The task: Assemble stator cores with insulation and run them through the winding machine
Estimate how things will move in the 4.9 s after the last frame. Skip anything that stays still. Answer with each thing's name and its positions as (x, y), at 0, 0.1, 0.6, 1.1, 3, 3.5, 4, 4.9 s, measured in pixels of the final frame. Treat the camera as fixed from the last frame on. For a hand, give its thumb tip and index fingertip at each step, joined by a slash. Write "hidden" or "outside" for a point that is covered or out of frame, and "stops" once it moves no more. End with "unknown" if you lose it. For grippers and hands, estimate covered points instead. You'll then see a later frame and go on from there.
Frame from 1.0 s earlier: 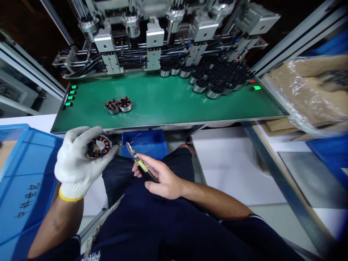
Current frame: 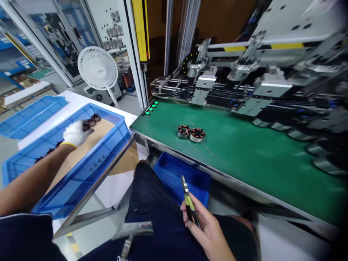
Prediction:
wire cutters with green-black handles: (189, 201) (189, 201) (186, 200) (192, 209) (188, 202) (189, 201) (186, 202) (213, 211)
copper-wound stator: (85, 125) (87, 130) (87, 128) (90, 137) hidden hidden hidden hidden
copper-wound stator: (184, 132) (184, 132) (184, 132) (184, 132) hidden (91, 125) hidden hidden
copper-wound stator: (197, 135) (197, 135) (197, 135) (197, 135) (197, 135) (197, 135) (197, 135) (188, 163)
left hand: (97, 128)/(89, 124) (99, 130)/(90, 128) (96, 131)/(86, 130) (175, 134)/(176, 113) unknown
right hand: (188, 215)/(183, 192) (187, 215)/(183, 192) (182, 214)/(180, 191) (190, 232)/(184, 195) (187, 216)/(184, 192) (187, 213)/(183, 191) (187, 227)/(180, 188) (206, 236)/(209, 193)

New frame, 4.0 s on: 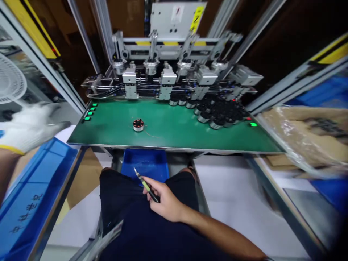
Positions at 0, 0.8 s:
wire cutters with green-black handles: (146, 186) (162, 180)
copper-wound stator: (138, 125) (133, 153)
right hand: (152, 205)/(139, 177) (163, 202)/(157, 169)

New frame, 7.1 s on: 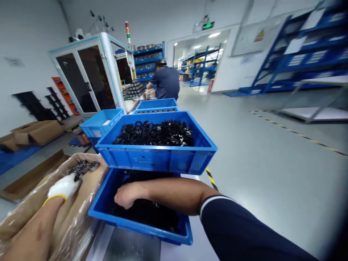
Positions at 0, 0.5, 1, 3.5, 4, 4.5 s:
steel stator core: (76, 178) (44, 185) hidden (125, 253) (121, 256) outside
black plastic insulation ring: hidden hidden hidden (143, 131) outside outside
left hand: (82, 178)/(80, 181) (62, 175)/(53, 180) unknown
right hand: (127, 205)/(127, 206) (119, 203)/(119, 205) (109, 205)/(106, 201) (129, 122)/(141, 125) (67, 260)/outside outside

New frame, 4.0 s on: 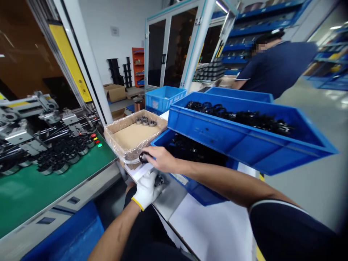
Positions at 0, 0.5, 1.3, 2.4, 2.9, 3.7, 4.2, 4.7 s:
steel stator core: (159, 181) (145, 170) (134, 170) hidden hidden (138, 174) (136, 174) (134, 173)
black plastic insulation ring: (144, 157) (149, 159) (143, 169) hidden hidden (147, 174) (143, 175) (142, 177)
left hand: (163, 184)/(158, 173) (152, 176)/(146, 161) (145, 174)/(135, 154) unknown
right hand: (146, 153)/(140, 150) (151, 157)/(146, 153) (147, 178)/(140, 163) unknown

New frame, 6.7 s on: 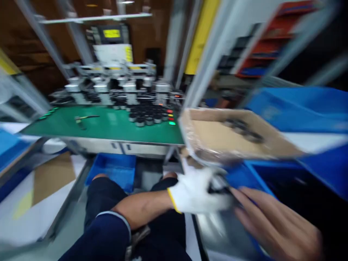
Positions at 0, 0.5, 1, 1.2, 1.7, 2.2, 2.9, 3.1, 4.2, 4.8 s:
steel stator core: (217, 184) (213, 182) (208, 185) (204, 181) (207, 180) (209, 179) (204, 177) (205, 177) (206, 181) (203, 187)
black plastic insulation ring: hidden hidden (222, 192) (217, 191) (218, 191) (220, 191) (219, 190) (219, 189) (219, 193) (213, 198)
left hand: (229, 203)/(223, 177) (222, 208)/(215, 185) (224, 202)/(217, 174) (215, 192)/(209, 167) (215, 199)/(209, 162) (208, 187)/(210, 162) (203, 179)/(204, 162) (208, 181)/(206, 163) (217, 200)/(210, 165) (211, 199)/(211, 176)
right hand: (230, 199)/(222, 186) (170, 175)/(178, 155) (235, 206)/(225, 200) (223, 203)/(227, 185) (219, 201)/(228, 187) (217, 197)/(227, 181) (217, 202)/(227, 181) (218, 202)/(225, 178) (231, 196)/(231, 195) (225, 201)/(224, 198)

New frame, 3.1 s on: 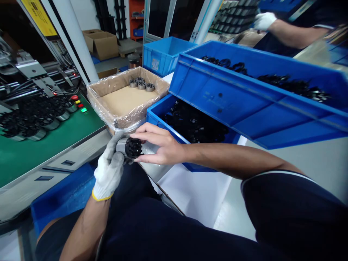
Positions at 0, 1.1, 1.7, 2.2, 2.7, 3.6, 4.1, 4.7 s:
steel stator core: (123, 146) (125, 149) (128, 154) (127, 150) (145, 143) (135, 149) (135, 151) (137, 148)
black plastic insulation ring: (134, 148) (134, 151) (134, 158) (136, 153) (145, 138) (134, 141) stops
left hand: (123, 149)/(122, 133) (138, 156)/(123, 133) (137, 158)/(130, 140) (124, 154)/(124, 136) (152, 144)/(148, 131) (145, 158)/(132, 133) (139, 158)/(132, 136) (142, 156)/(136, 135)
right hand: (136, 159)/(129, 138) (139, 148)/(139, 148) (138, 154)/(136, 153) (135, 153)/(138, 141) (145, 139)/(142, 129) (139, 156)/(136, 140) (139, 156)/(136, 137) (141, 151)/(137, 142)

